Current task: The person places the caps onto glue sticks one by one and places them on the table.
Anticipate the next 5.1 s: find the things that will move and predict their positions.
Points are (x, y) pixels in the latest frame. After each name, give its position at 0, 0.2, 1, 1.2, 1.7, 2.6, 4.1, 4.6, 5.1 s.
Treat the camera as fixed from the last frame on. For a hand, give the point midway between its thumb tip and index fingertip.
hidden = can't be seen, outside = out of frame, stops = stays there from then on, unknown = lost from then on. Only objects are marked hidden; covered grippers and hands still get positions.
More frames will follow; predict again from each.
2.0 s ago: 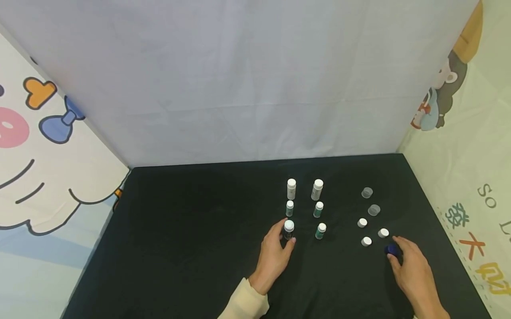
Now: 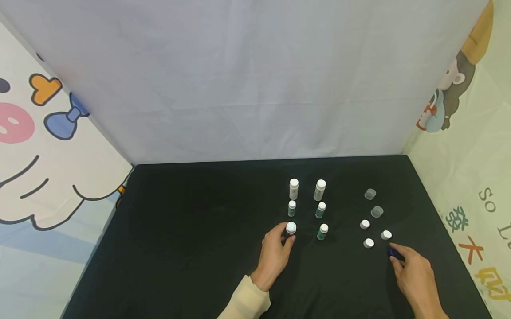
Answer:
large dark blue glue stick: (290, 231) (290, 231) (288, 234) (288, 235) (289, 236) (289, 239) (290, 241) stops
dark blue cap: (394, 253) (394, 253) (392, 253) (390, 253) (388, 253) (370, 248) (328, 244) (319, 242) (312, 243)
left hand: (288, 226) (288, 227) (287, 229) (286, 229) (287, 232) (286, 234) (288, 236) stops
right hand: (382, 246) (382, 246) (379, 246) (378, 246) (376, 245) (358, 242) (319, 237) (310, 236) (304, 238)

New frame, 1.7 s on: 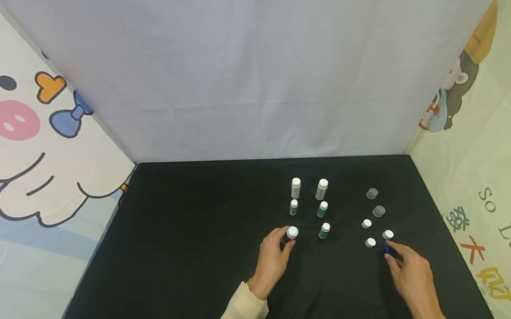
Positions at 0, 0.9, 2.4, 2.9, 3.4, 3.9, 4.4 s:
dark blue cap: (389, 252) (371, 247) (330, 243) (321, 241) (314, 241) (307, 240) (303, 241)
right hand: (378, 244) (359, 241) (320, 236) (312, 235) (306, 236) (299, 236) (296, 237)

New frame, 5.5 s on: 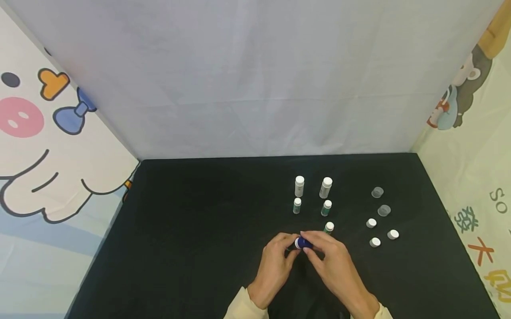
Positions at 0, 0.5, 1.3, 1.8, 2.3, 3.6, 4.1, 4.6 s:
large dark blue glue stick: (294, 245) (294, 247) (292, 249) (291, 251) (290, 251) (282, 245) (275, 243) (266, 241)
dark blue cap: (304, 243) (304, 243) (300, 245) (297, 246) (294, 247) (287, 241) (281, 238) (272, 237)
left hand: (295, 237) (295, 237) (294, 242) (291, 244) (290, 246) (281, 238) (273, 236) (265, 236)
right hand: (297, 236) (298, 236) (294, 237) (291, 238) (289, 239) (283, 234) (275, 232) (267, 230)

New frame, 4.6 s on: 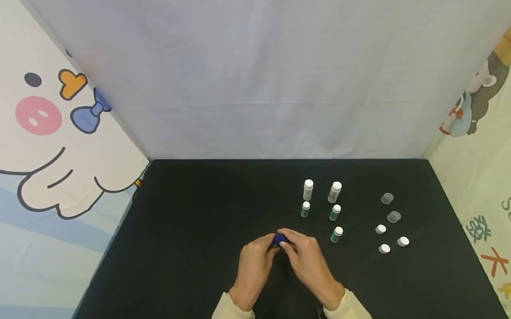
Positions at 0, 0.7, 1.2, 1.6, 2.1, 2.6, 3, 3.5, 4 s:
large dark blue glue stick: (275, 244) (262, 242) (254, 239) (246, 236) (241, 235) (236, 233) (233, 232) (230, 231) (229, 230)
dark blue cap: (280, 239) (266, 237) (259, 233) (251, 230) (245, 229) (241, 227) (238, 226) (235, 223) (233, 222)
left hand: (273, 238) (261, 238) (253, 234) (246, 231) (240, 231) (235, 230) (232, 228) (230, 228) (228, 224)
right hand: (276, 232) (263, 230) (255, 226) (247, 224) (242, 222) (237, 220) (234, 219) (232, 217) (232, 214)

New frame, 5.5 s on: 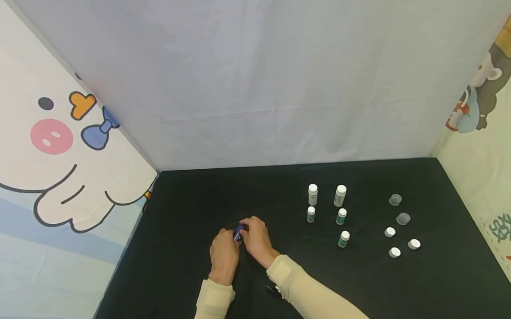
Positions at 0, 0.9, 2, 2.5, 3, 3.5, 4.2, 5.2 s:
left hand: (235, 235) (238, 228) (250, 224) (260, 225) (268, 227) (276, 231) (289, 234) (303, 237)
right hand: (239, 223) (245, 220) (265, 224) (275, 228) (283, 233) (291, 237) (304, 239) (322, 244)

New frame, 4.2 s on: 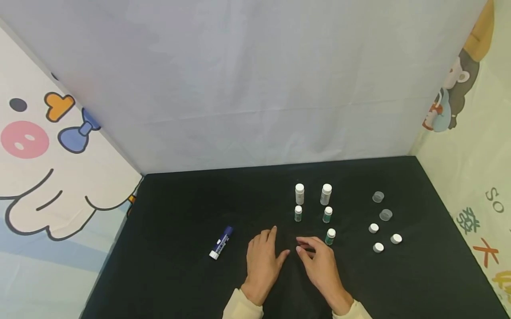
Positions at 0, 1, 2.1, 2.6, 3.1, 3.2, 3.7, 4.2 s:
left hand: (277, 234) (291, 236) (301, 236) (311, 236) (317, 232) (318, 232) (324, 232) (327, 232)
right hand: (292, 238) (310, 242) (342, 236) (355, 235) (358, 236) (358, 236) (360, 239) (361, 243)

